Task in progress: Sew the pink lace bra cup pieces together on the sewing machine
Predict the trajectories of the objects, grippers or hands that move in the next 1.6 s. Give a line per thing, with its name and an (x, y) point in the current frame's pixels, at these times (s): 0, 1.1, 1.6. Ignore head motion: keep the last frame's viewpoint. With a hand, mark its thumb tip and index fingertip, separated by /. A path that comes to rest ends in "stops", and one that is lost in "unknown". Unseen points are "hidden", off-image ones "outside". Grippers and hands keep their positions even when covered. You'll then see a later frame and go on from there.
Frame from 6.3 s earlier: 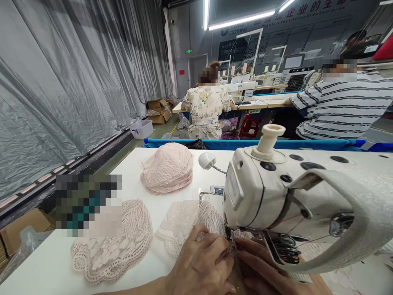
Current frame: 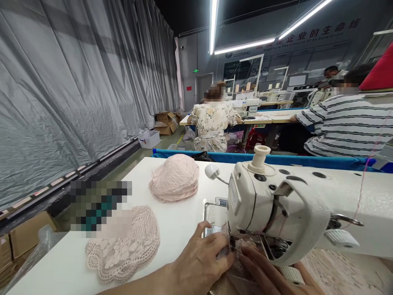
pink lace bra cup piece: (236, 266) (244, 251) (250, 258)
left hand: (230, 260)/(236, 254) (239, 270)/(239, 268) (246, 278)/(245, 278)

